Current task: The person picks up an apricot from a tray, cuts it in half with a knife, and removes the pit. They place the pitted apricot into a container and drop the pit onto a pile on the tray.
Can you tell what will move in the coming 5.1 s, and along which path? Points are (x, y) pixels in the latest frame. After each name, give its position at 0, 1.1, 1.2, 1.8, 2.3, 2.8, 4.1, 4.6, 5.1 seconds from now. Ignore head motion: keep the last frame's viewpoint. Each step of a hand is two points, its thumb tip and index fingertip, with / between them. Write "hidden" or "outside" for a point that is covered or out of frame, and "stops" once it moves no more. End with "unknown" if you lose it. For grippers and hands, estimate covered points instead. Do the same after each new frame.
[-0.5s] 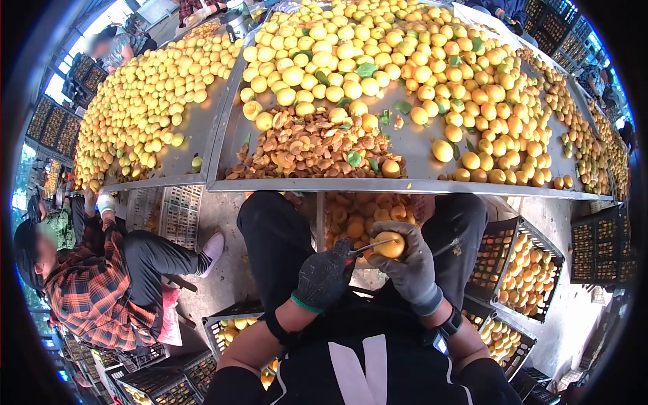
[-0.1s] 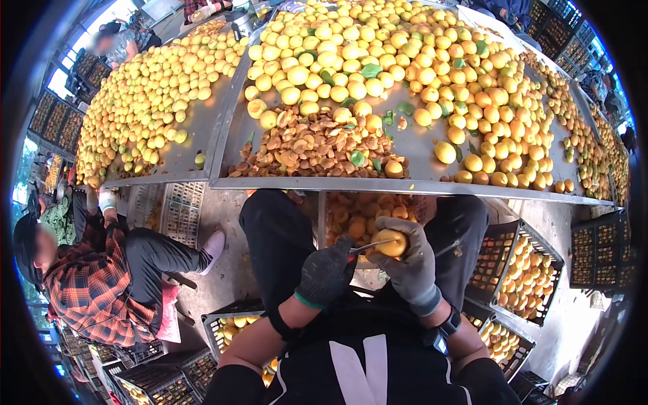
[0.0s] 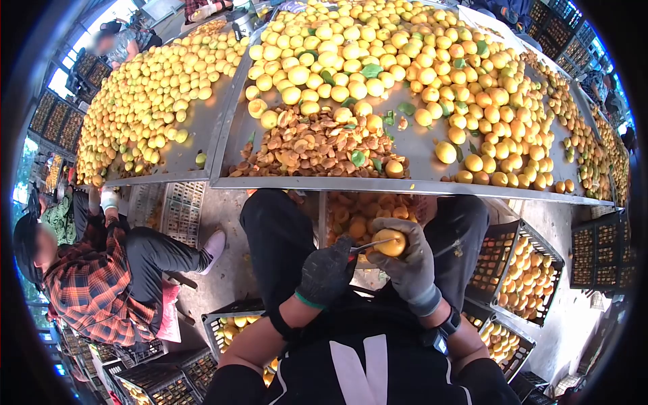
red-handled knife with curved blade: (353, 251) (368, 242) (369, 241) (365, 238) (370, 246) (357, 240) (340, 219) (312, 226) (306, 228)
yellow-orange apricot: (389, 243) (384, 229) (382, 227) (381, 225) (384, 233) (373, 229) (361, 283) (358, 289) (355, 296)
left hand: (355, 257)/(351, 241) (372, 258)/(361, 231) (376, 256)/(363, 230) (359, 242)/(361, 225) (371, 252)/(377, 213) (364, 249)/(361, 218) (359, 237)/(363, 213) (340, 227)/(344, 214) (326, 226)/(339, 216)
right hand: (370, 256)/(386, 226) (380, 241)/(382, 214) (383, 238)/(380, 217) (384, 225)/(375, 213) (383, 239)/(380, 217) (380, 241)/(374, 224) (366, 282)/(355, 278) (346, 282)/(342, 275) (350, 278)/(338, 277)

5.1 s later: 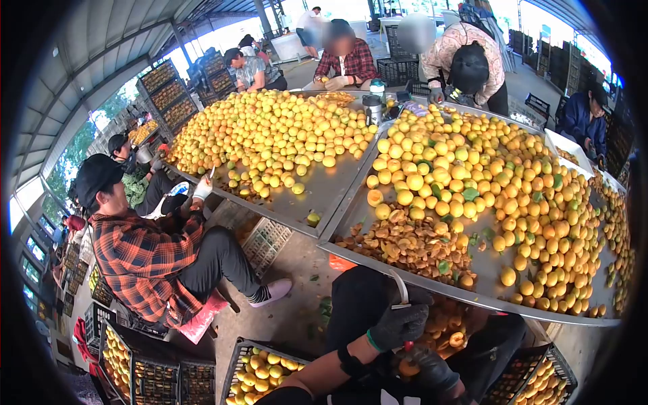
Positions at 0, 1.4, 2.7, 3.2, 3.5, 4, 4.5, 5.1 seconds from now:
yellow-orange apricot: (409, 367) (430, 354) (427, 356) (421, 357) (425, 359) (423, 355) (417, 348) (419, 350)
left hand: (417, 308)/(427, 305) (430, 306)/(428, 301) (429, 307)/(428, 303) (432, 309)/(431, 307) (436, 306)/(434, 305) (430, 302)/(428, 304) (419, 293)/(419, 295) (430, 293)/(423, 306)
right hand: (412, 352)/(401, 350) (420, 357)/(427, 337) (418, 359)/(423, 348) (411, 359)/(415, 351) (410, 363)/(422, 349) (414, 366)/(419, 349) (423, 341)/(418, 337) (421, 349)/(420, 339)

